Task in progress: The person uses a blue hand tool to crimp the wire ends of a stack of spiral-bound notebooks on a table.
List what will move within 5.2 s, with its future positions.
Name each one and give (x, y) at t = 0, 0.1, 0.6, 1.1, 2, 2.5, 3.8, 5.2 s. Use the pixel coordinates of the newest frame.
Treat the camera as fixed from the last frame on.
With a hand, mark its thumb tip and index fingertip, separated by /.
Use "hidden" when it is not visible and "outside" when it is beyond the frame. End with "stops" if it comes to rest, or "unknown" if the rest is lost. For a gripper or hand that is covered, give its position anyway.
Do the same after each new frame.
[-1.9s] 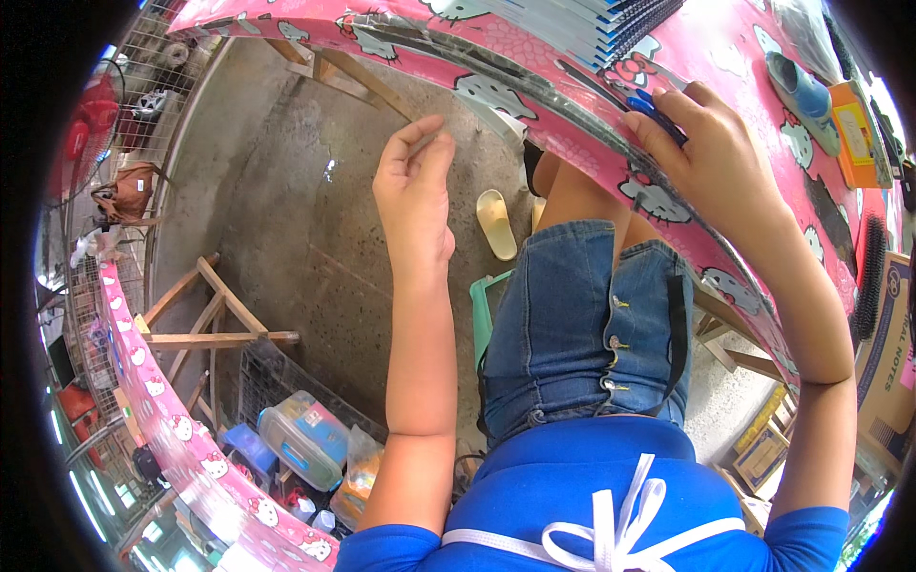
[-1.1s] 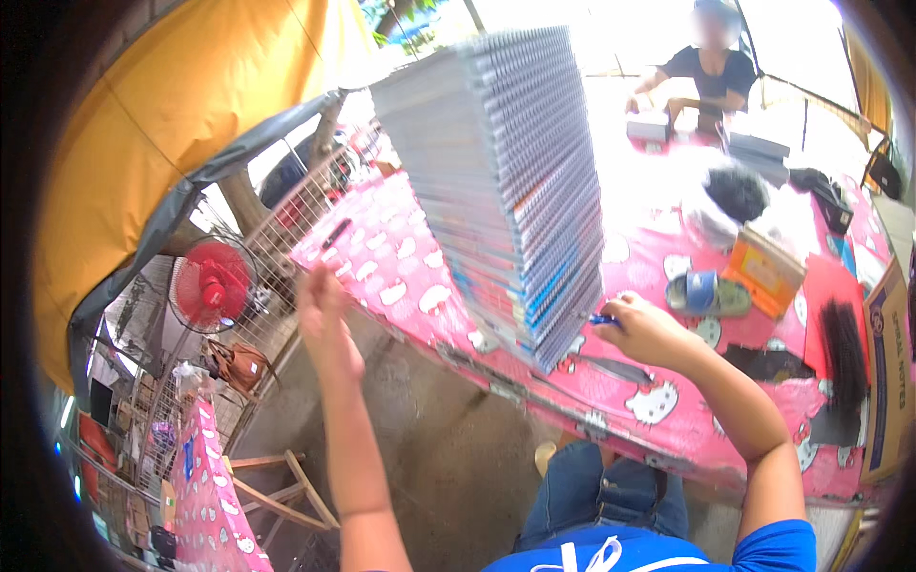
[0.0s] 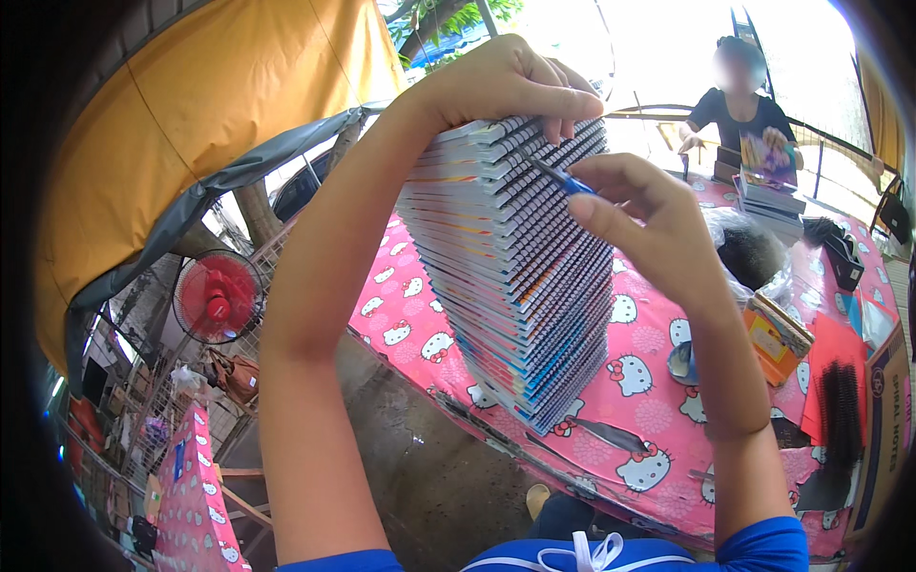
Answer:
blue-handled cutting pliers: (570, 184) (577, 181) (577, 184) (558, 210) (565, 219) (568, 220) (566, 266) (562, 292)
left hand: (589, 113)/(561, 133) (592, 110)/(560, 129) (611, 106)/(563, 129) (611, 104)/(561, 141) (610, 117)/(566, 157) (585, 131)/(567, 161) (597, 122)/(569, 152) (598, 124)/(589, 138)
right hand: (575, 191)/(582, 181) (564, 206)/(593, 157) (583, 167)/(581, 189) (551, 228)/(564, 206) (574, 212)/(575, 229) (568, 243)/(581, 218) (569, 292)/(579, 264) (566, 288)/(566, 294)

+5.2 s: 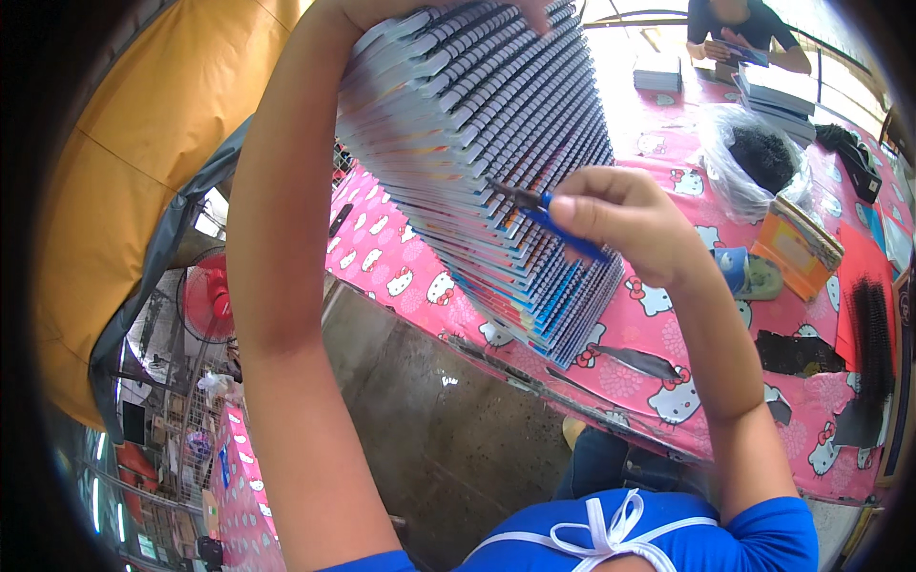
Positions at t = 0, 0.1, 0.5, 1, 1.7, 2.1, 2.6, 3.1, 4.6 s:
blue-handled cutting pliers: (547, 212) (558, 223) (557, 209) (560, 221) (575, 214) (559, 209) (563, 245) (566, 251) (567, 266)
left hand: (545, 1)/(540, 23) outside (221, 199)/(205, 200) (453, 307)/(481, 293) (458, 301)/(491, 296) (456, 303)/(488, 297) (456, 303)/(480, 289) (462, 298)/(477, 285) (455, 305)/(474, 285)
right hand: (549, 205)/(554, 213) (574, 190)/(563, 238) (545, 240)/(566, 186) (557, 246)/(581, 191) (579, 245)/(588, 199) (571, 229)/(594, 211) (562, 275)/(578, 223) (566, 278)/(582, 233) (572, 283)/(586, 242)

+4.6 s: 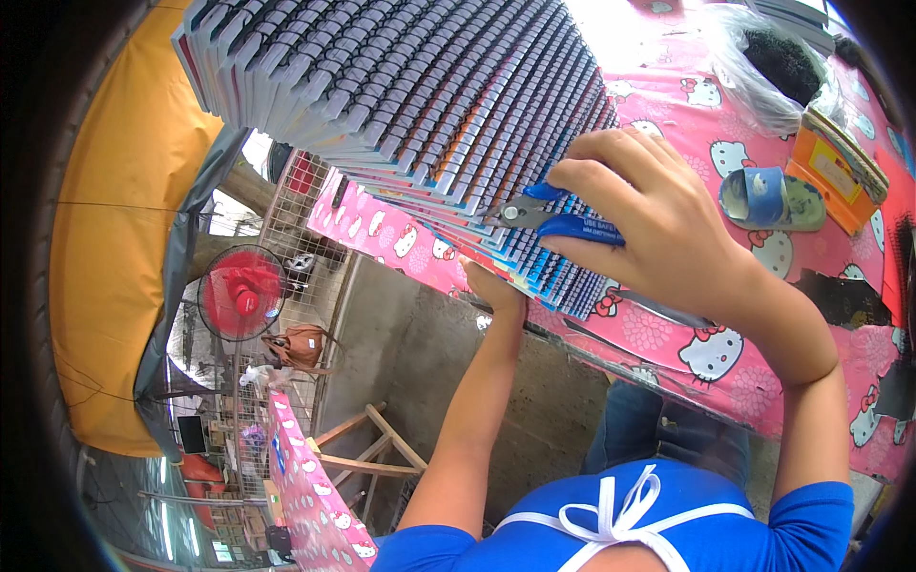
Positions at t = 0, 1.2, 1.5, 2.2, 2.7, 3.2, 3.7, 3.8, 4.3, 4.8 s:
blue-handled cutting pliers: (551, 214) (570, 238) (569, 232) (564, 251) (571, 249) (573, 255) (574, 257) (581, 253) (578, 271) (583, 269)
left hand: (460, 258)/(480, 232) (472, 249)/(481, 240) (476, 245)/(487, 233) (492, 241)/(474, 242) (471, 251)/(479, 237) (465, 250)/(483, 230) (475, 242)/(483, 235) (470, 246)/(486, 231) (464, 253)/(486, 235) (461, 254)/(487, 230)
right hand: (561, 235)/(572, 179) (573, 267)/(577, 226) (569, 250)/(580, 204) (562, 223)/(570, 260) (566, 279)/(582, 243) (573, 273)/(584, 222) (579, 280)/(591, 229) (578, 274)/(590, 243) (580, 290)/(593, 245) (602, 296)/(601, 252)

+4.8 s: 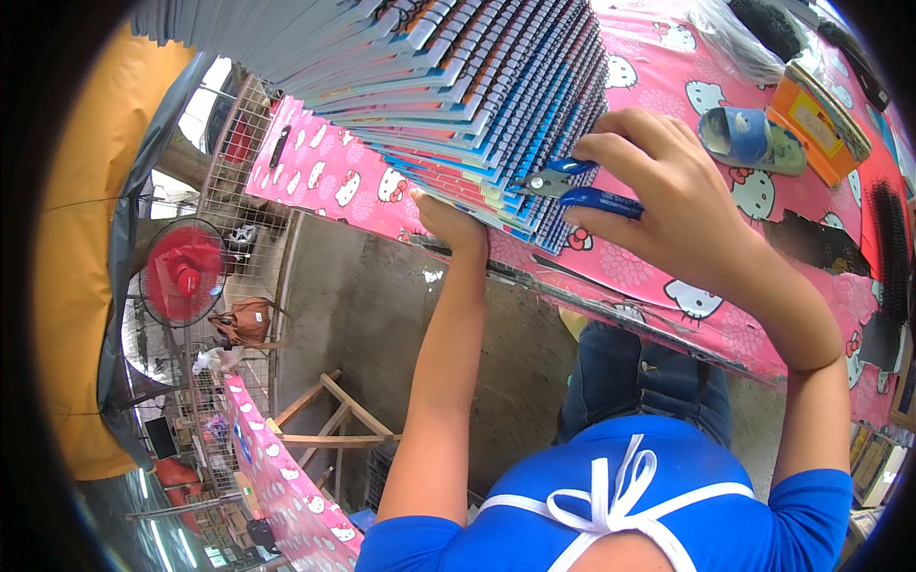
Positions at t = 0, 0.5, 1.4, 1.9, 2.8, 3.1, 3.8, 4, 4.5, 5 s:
blue-handled cutting pliers: (572, 184) (598, 197) (582, 215) (583, 210) (593, 222) (577, 220) (592, 238) (592, 232) (590, 227) (586, 243)
right hand: (593, 217)/(594, 164) (605, 222)/(610, 167) (578, 200)/(599, 220) (580, 237)/(592, 209) (593, 248)/(606, 203) (586, 234)/(604, 220) (576, 224)/(607, 244) (594, 253)/(604, 211) (580, 247)/(600, 218) (575, 229)/(592, 246)

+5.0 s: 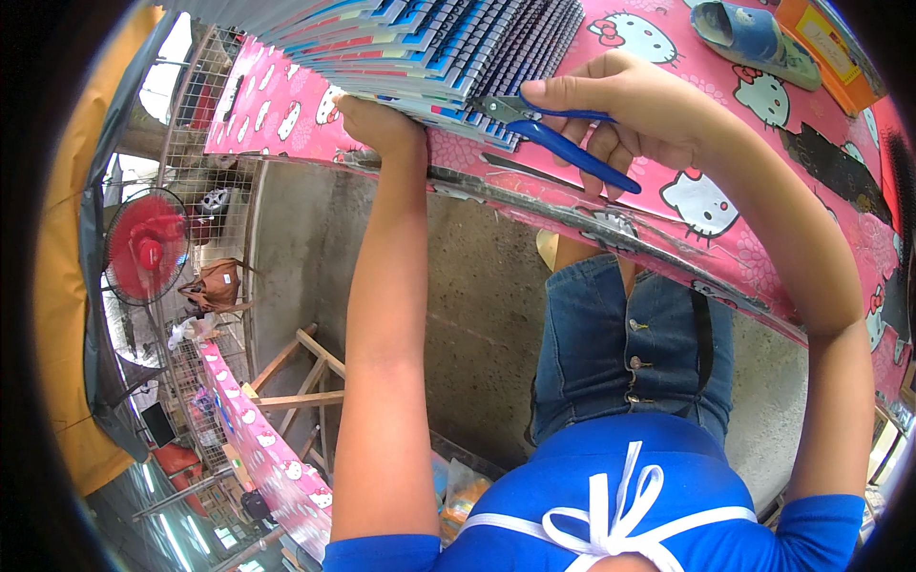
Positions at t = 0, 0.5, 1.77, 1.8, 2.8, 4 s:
blue-handled cutting pliers: (547, 126) (526, 108) (563, 120) (565, 120) (570, 136) (573, 140)
right hand: (527, 100)/(558, 135) (541, 123)/(565, 106) (558, 142)/(576, 103) (564, 147)/(579, 97) (545, 117)/(580, 132) (540, 123)/(592, 144)

